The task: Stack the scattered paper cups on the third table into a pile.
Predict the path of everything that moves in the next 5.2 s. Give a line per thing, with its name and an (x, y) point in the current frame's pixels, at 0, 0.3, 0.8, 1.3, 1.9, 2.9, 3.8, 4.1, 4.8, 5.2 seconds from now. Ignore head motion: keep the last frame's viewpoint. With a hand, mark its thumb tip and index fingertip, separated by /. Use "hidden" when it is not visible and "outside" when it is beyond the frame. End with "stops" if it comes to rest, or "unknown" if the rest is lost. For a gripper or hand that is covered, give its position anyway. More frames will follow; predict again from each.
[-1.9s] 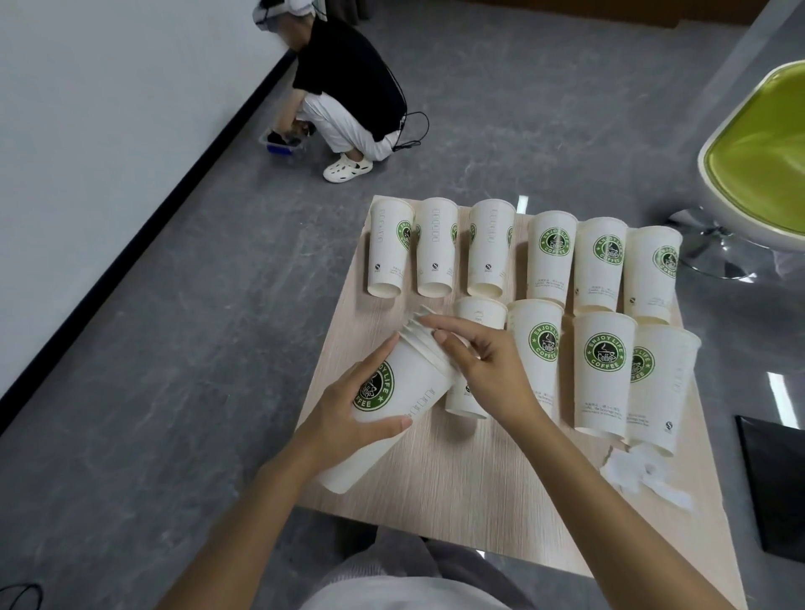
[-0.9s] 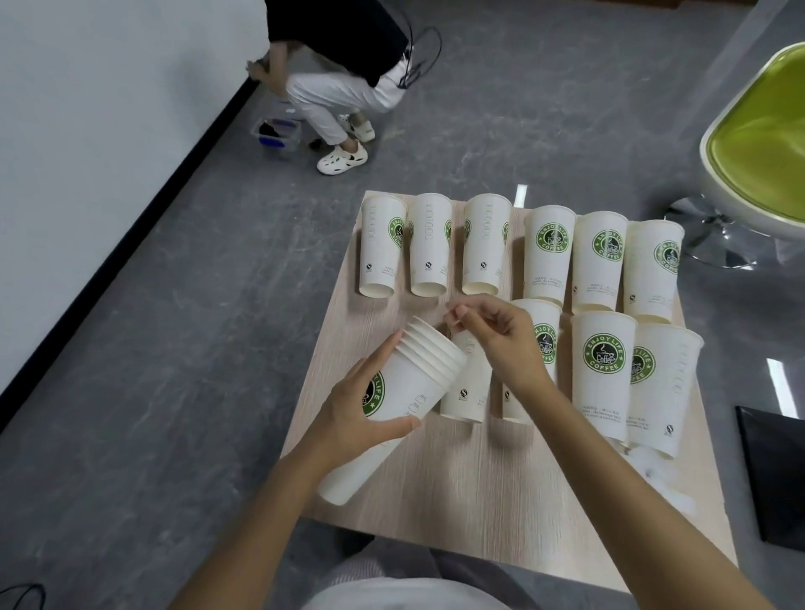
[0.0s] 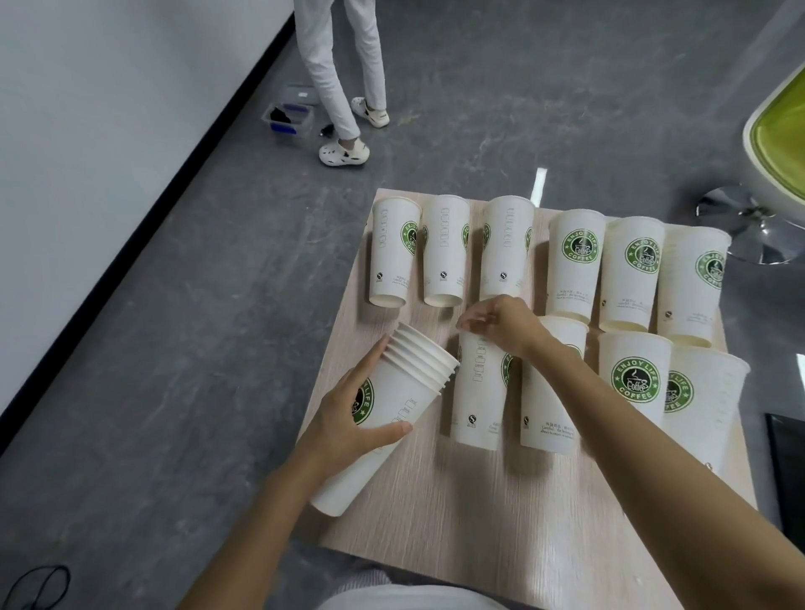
stack of white paper cups: (382, 415) (376, 418) (366, 436) (381, 457) (390, 472) (426, 455) (437, 424) (434, 420) (407, 437) (402, 451)
white paper cup with green logo: (482, 384) (478, 382) (515, 346) (479, 381) (456, 429) hidden hidden hidden hidden hidden
white paper cup with green logo: (550, 392) (550, 392) (550, 392) (550, 392) (550, 392) (550, 392) (550, 392) (555, 387) (552, 388) (575, 353)
left hand: (409, 427)/(384, 337) (403, 431)/(376, 338) (395, 457)/(374, 354) (407, 478)/(399, 373) (420, 485)/(413, 380) (463, 473)/(447, 364) (465, 441)/(449, 343) (461, 436)/(446, 339) (435, 451)/(421, 354) (430, 470)/(421, 370)
right hand: (467, 326)/(458, 328) (473, 317)/(465, 320) (551, 280)/(546, 270) (512, 319)/(504, 312) (444, 391)/(428, 378) (474, 380)/(458, 372) (547, 311)/(540, 313) (538, 324)/(524, 324) (576, 313)/(563, 319) (643, 290)/(625, 283)

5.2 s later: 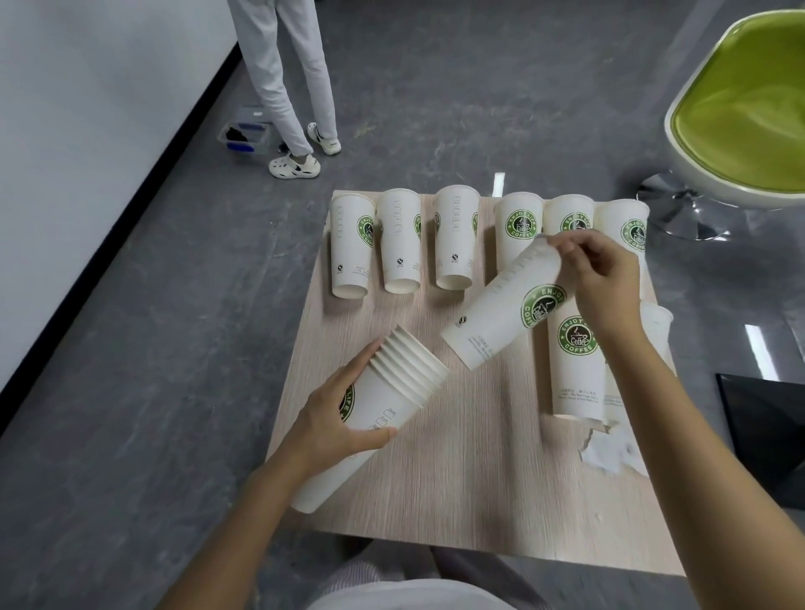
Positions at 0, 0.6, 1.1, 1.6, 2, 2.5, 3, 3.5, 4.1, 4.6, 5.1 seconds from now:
stack of white paper cups: (369, 416) (384, 424) (386, 428) (402, 425) (424, 417) (457, 405) (470, 394) (462, 391) (433, 402) (403, 424) (407, 430)
white paper cup with green logo: (509, 304) (454, 346) (444, 361) hidden hidden hidden hidden hidden hidden hidden hidden
white paper cup with green logo: (577, 357) (577, 357) (577, 357) (577, 357) (577, 357) (577, 357) (577, 357) (578, 358) (554, 354) (561, 318) (494, 349)
left hand: (397, 433)/(379, 339) (410, 445)/(393, 344) (417, 444)/(396, 342) (433, 442)/(415, 340) (464, 429)/(441, 328) (491, 414)/(470, 323) (499, 398)/(485, 315) (493, 394)/(478, 313) (464, 408)/(451, 324) (435, 434)/(428, 346) (443, 443)/(435, 349)
right hand: (566, 248)/(549, 244) (475, 302)/(461, 300) (441, 343)/(427, 327) (457, 344)/(441, 330) (475, 337)/(459, 326) (540, 307)/(525, 303) (573, 286)/(561, 288) (552, 300)/(545, 305) (565, 285)/(553, 287) (623, 260)/(606, 252) (516, 314)/(505, 309)

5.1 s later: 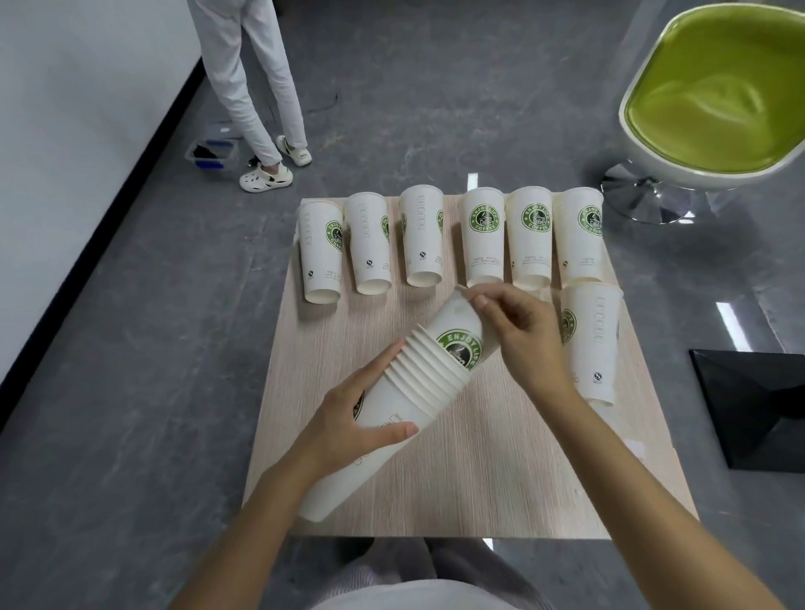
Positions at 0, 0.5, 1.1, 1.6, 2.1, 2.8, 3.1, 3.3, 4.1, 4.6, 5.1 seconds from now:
stack of white paper cups: (381, 421) (385, 420) (418, 411) (449, 394) (466, 378) (461, 380) (451, 382) (437, 384) (406, 407) (402, 412) (408, 408)
white paper cup with green logo: (457, 335) (446, 349) hidden hidden hidden hidden hidden hidden hidden hidden hidden
white paper cup with green logo: (591, 342) (591, 342) (591, 342) (591, 342) (591, 342) (592, 341) (583, 338) (570, 321) (487, 312) (459, 337) hidden
left hand: (418, 431)/(402, 341) (427, 429)/(411, 339) (452, 418)/(439, 334) (478, 401)/(464, 320) (493, 386)/(482, 306) (487, 385)/(472, 308) (476, 388)/(464, 311) (463, 392)/(450, 312) (437, 418)/(421, 330) (435, 421)/(419, 332) (443, 416)/(423, 328)
right hand: (477, 301)/(465, 296) (450, 338)/(434, 323) (485, 324)/(469, 316) (554, 298)/(543, 295) (592, 275)/(583, 274) (572, 295)/(564, 295) (574, 287)/(566, 284) (582, 272)/(574, 262) (501, 282)/(491, 273) (452, 328)/(440, 316) (457, 328)/(438, 319)

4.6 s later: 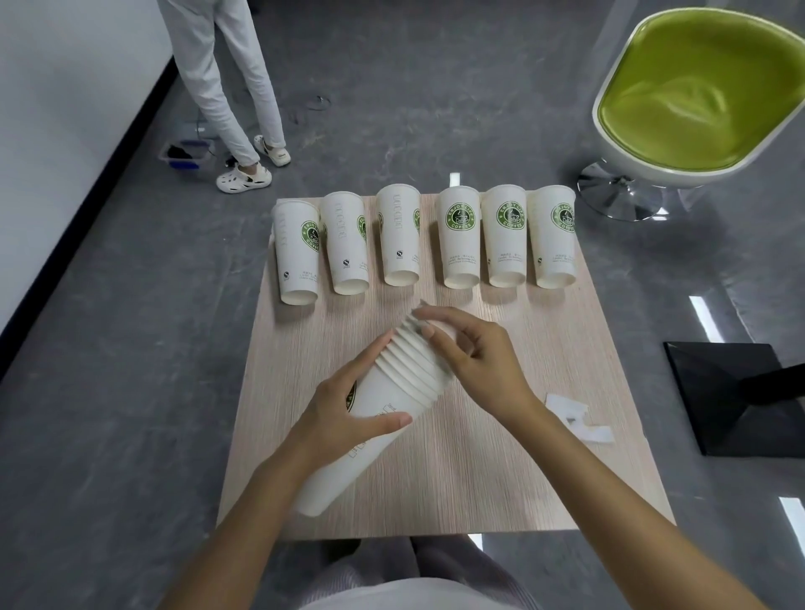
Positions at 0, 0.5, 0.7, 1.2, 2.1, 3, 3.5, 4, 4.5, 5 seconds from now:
stack of white paper cups: (376, 411) (383, 407) (386, 400) (379, 384) (300, 348) (240, 300) (233, 307) (234, 321) (243, 323) (259, 318)
white paper cup with green logo: (297, 252) (297, 252) (297, 252) (297, 252) (297, 252) (294, 240) (299, 249) (287, 221) (315, 199) (306, 229)
left hand: (411, 419)/(393, 331) (418, 414)/(397, 327) (419, 405)/(395, 321) (409, 387)/(380, 309) (332, 343)/(294, 283) (259, 295)/(223, 251) (253, 300)/(215, 257) (255, 317)/(217, 266) (270, 324)/(232, 263) (289, 322)/(257, 258)
right hand: (425, 326)/(413, 314) (430, 326)/(411, 317) (432, 319)/(415, 314) (428, 291)/(407, 291) (349, 240)/(334, 245) (277, 204)/(273, 209) (278, 212)/(273, 218) (293, 175)/(285, 177) (342, 149)/(332, 148) (306, 203)/(296, 205)

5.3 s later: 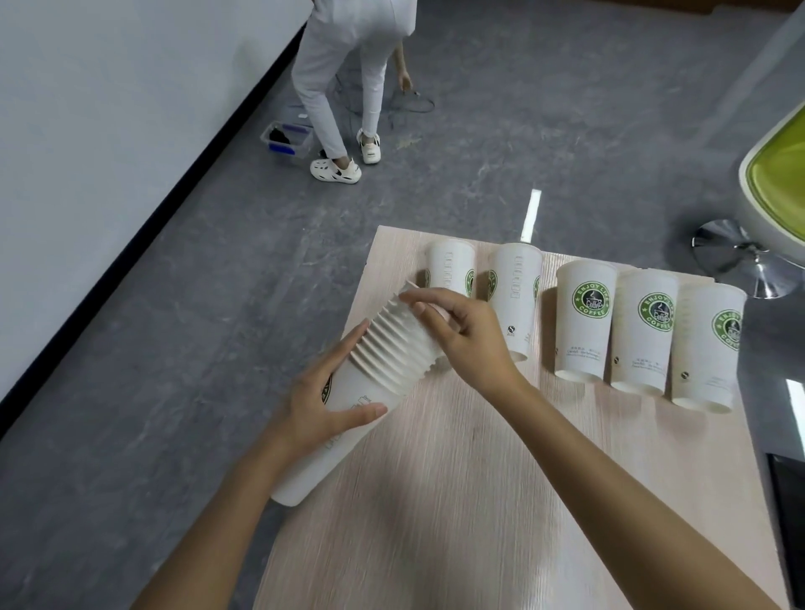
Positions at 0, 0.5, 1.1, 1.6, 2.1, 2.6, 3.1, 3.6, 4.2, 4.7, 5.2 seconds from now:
stack of white paper cups: (356, 396) (355, 418) (364, 407) (350, 383) (348, 357) (345, 361) (342, 381) (359, 402) (379, 417) (386, 427) (392, 427)
white paper cup with green logo: (449, 277) (449, 277) (449, 277) (449, 277) (437, 280) (435, 286) (464, 279) (471, 269) (472, 323) (472, 357) hidden
left hand: (389, 410)/(370, 320) (406, 418)/(385, 321) (408, 407)/(388, 315) (391, 377)/(370, 296) (386, 351)/(362, 278) (385, 358)/(358, 281) (380, 381)/(363, 299) (399, 407)/(386, 315) (421, 422)/(405, 324) (434, 431)/(419, 330) (441, 434)/(425, 327)
right hand: (417, 305)/(401, 296) (412, 322)/(396, 312) (430, 298)/(416, 293) (460, 242)/(448, 243) (432, 241)/(425, 242) (435, 246)/(423, 251) (491, 228)/(473, 231) (522, 214)/(504, 209) (480, 275)/(462, 272) (455, 318)/(442, 300) (456, 322)/(444, 305)

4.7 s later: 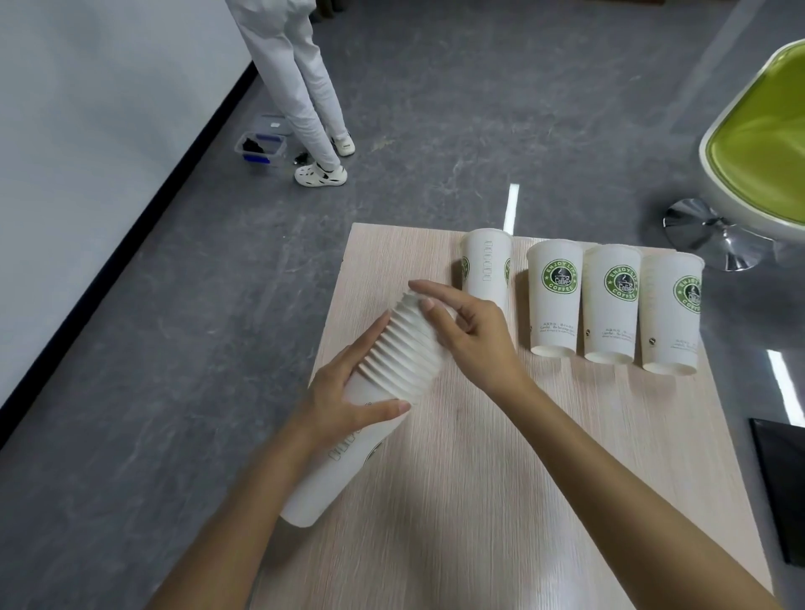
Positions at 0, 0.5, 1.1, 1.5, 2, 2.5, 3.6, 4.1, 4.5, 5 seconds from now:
stack of white paper cups: (365, 407) (370, 407) (384, 386) (389, 364) (392, 340) (386, 341) (393, 373) (396, 383) (398, 385) (406, 391)
white paper cup with green logo: (485, 273) (485, 273) (485, 273) (485, 273) (485, 273) (485, 277) (494, 248) (477, 287) (475, 300) hidden
left hand: (411, 408)/(391, 314) (418, 409)/(397, 310) (434, 386)/(408, 295) (427, 354)/(405, 278) (426, 330)/(406, 262) (419, 332)/(401, 266) (431, 375)/(421, 291) (438, 388)/(429, 300) (440, 390)/(431, 302) (452, 398)/(446, 306)
right hand: (423, 298)/(410, 282) (425, 303)/(414, 288) (437, 287)/(425, 277) (492, 243)/(479, 244) (488, 219)/(483, 217) (481, 238)/(471, 240) (523, 215)/(511, 204) (479, 271)/(465, 268) (474, 287)/(454, 282) (481, 303)/(461, 288)

